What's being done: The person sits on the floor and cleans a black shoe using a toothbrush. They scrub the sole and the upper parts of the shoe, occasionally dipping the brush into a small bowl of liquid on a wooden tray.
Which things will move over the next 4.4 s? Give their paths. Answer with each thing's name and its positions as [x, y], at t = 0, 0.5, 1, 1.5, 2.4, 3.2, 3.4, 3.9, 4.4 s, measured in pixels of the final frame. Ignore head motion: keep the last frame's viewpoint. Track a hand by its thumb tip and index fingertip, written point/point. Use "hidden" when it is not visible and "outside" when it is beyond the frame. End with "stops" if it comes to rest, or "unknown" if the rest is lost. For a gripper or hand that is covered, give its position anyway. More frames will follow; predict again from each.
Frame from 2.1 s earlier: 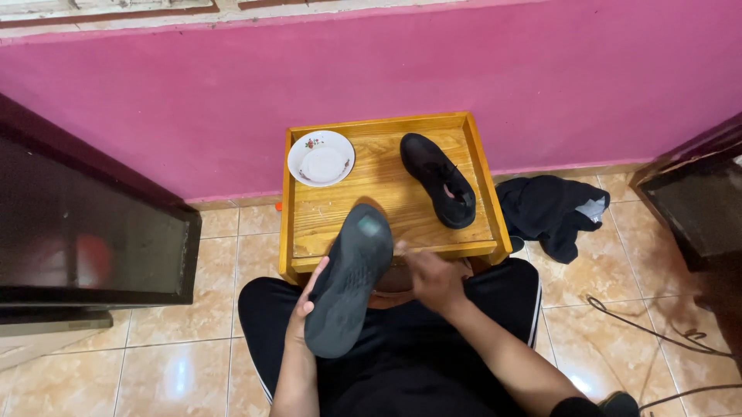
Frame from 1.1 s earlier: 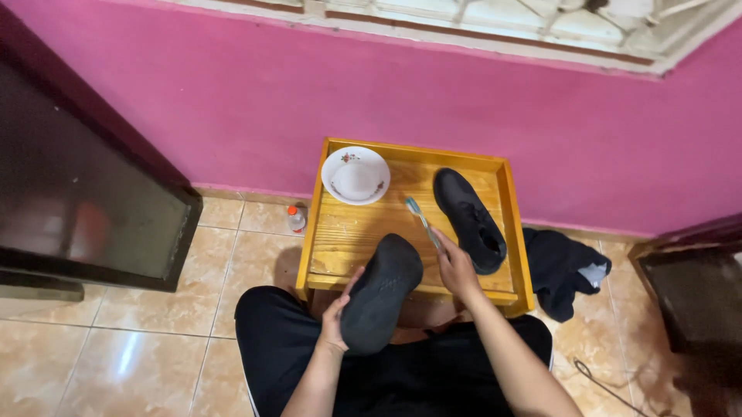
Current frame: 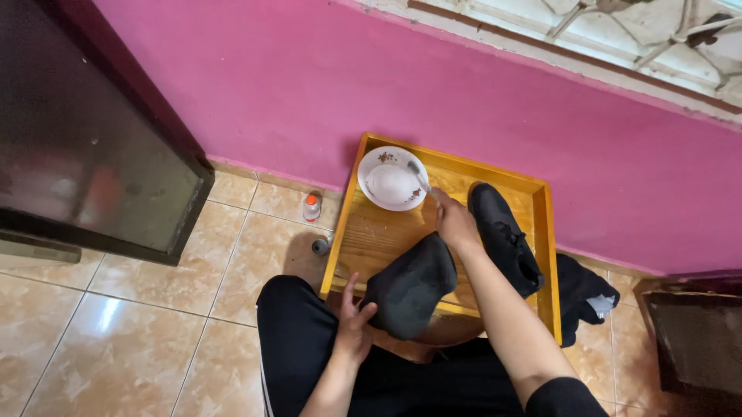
black lace-up shoe: [408, 287] [407, 290] [415, 291] [413, 284] [426, 290] [432, 294] [436, 299] [443, 302] [442, 320]
toothbrush with teal bristles: [424, 184] [433, 189] [430, 187] [424, 194] [486, 306] [451, 349] [476, 307] [466, 331] [509, 301]
left hand: [375, 301]/[357, 270] [369, 307]/[387, 287] [383, 320]/[394, 289] [377, 316]/[390, 285] [417, 338]/[410, 318] [416, 305]/[405, 322] [415, 308]/[399, 324] [416, 318]/[399, 333] [407, 332]/[394, 346]
right hand: [440, 204]/[433, 187] [446, 209]/[441, 192] [442, 205]/[439, 196] [441, 208]/[432, 194] [500, 333]/[492, 304] [479, 369]/[463, 349] [489, 341]/[477, 316] [492, 360]/[477, 336] [523, 336]/[513, 313]

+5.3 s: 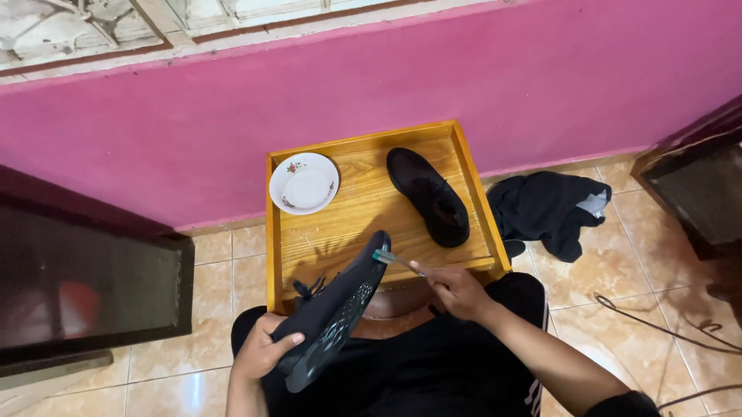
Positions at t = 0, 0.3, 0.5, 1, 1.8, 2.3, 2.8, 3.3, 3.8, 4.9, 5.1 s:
black lace-up shoe: [334, 310] [331, 310] [336, 305] [359, 269] [362, 259] [358, 265] [342, 268] [340, 278] [341, 289] [344, 302] [336, 316]
toothbrush with teal bristles: [405, 265] [403, 253] [405, 247] [398, 258] [405, 264] [406, 255] [399, 257] [369, 285] [394, 240] [396, 230] [394, 247]
left hand: [305, 336]/[280, 348] [300, 336]/[275, 348] [308, 326]/[283, 338] [341, 279]/[337, 297] [356, 258]/[356, 268] [346, 264]/[344, 275] [326, 264]/[325, 275] [305, 280]/[313, 280] [295, 305]/[318, 294] [288, 350]/[310, 334] [280, 350]/[303, 335]
right hand: [431, 276]/[415, 259] [428, 274]/[414, 255] [431, 269]/[413, 247] [419, 290]/[399, 274] [427, 289]/[414, 284] [424, 277]/[410, 266] [421, 285]/[403, 266] [397, 299]/[376, 283] [410, 271]/[395, 247] [412, 262]/[395, 241] [416, 274]/[399, 249]

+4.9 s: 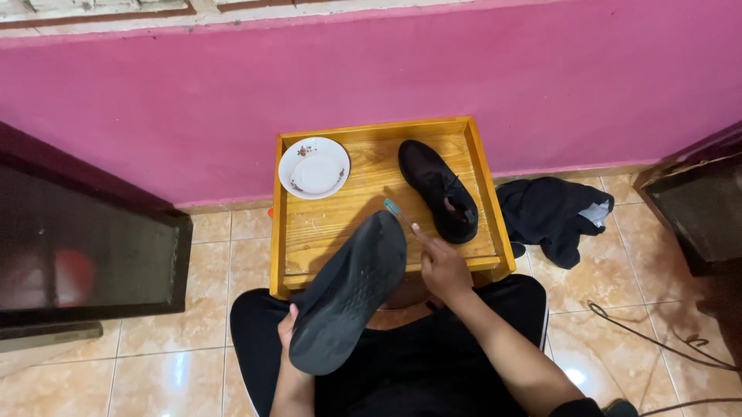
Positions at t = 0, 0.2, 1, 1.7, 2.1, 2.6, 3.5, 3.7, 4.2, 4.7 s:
black lace-up shoe: [347, 292] [337, 306] [352, 267] [357, 266] [357, 270] [360, 254] [347, 276] [348, 275] [371, 267] [381, 270]
toothbrush with teal bristles: [407, 224] [404, 240] [389, 274] [414, 233] [410, 255] [406, 270] [390, 289] [399, 273] [407, 302] [434, 276]
left hand: [287, 336]/[310, 321] [279, 336]/[303, 322] [303, 283]/[325, 274] [325, 266]/[332, 249] [348, 277]/[350, 250] [348, 267]/[357, 242] [345, 267]/[345, 256] [344, 268]/[344, 256] [380, 249]/[379, 237] [391, 252]/[387, 237]
right hand: [421, 258]/[406, 235] [424, 269]/[409, 244] [412, 289]/[396, 275] [434, 263]/[417, 249] [429, 280]/[409, 260] [434, 286]/[415, 269] [412, 317]/[400, 290] [416, 306]/[407, 282] [432, 326]/[417, 306] [455, 313]/[442, 283]

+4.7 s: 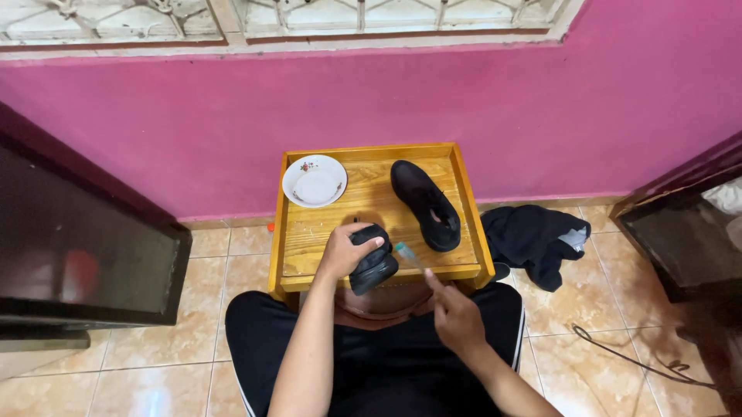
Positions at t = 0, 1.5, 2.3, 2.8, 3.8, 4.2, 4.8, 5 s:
black lace-up shoe: [372, 257] [363, 238] [377, 232] [364, 226] [347, 220] [356, 225] [369, 228] [368, 224]
toothbrush with teal bristles: [420, 266] [413, 240] [416, 249] [405, 262] [391, 240] [387, 237] [399, 246] [413, 231]
left hand: [382, 239]/[379, 229] [372, 235]/[354, 202] [384, 222]/[362, 198] [364, 207]/[342, 190] [343, 196]/[327, 182] [352, 201]/[339, 184] [370, 217]/[354, 195] [364, 206]/[343, 190]
right hand: [438, 300]/[426, 272] [436, 266]/[423, 246] [444, 268]/[424, 254] [433, 276]/[413, 266] [423, 252]/[401, 245] [427, 248]/[399, 238] [442, 262]/[418, 246] [440, 258]/[419, 240]

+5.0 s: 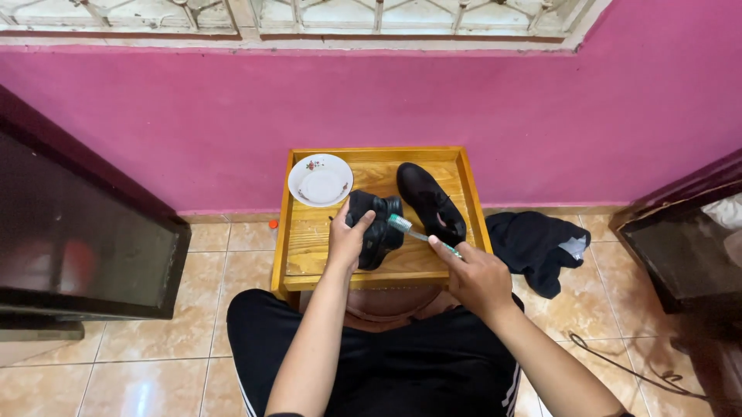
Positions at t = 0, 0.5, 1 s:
black lace-up shoe: [376, 227] [368, 224] [346, 231]
toothbrush with teal bristles: [422, 236] [403, 237] [399, 255]
left hand: [372, 209]/[351, 192] [367, 204]/[342, 190] [334, 216]/[325, 199]
right hand: [448, 264]/[428, 246] [434, 259]/[412, 245] [421, 275]/[411, 255]

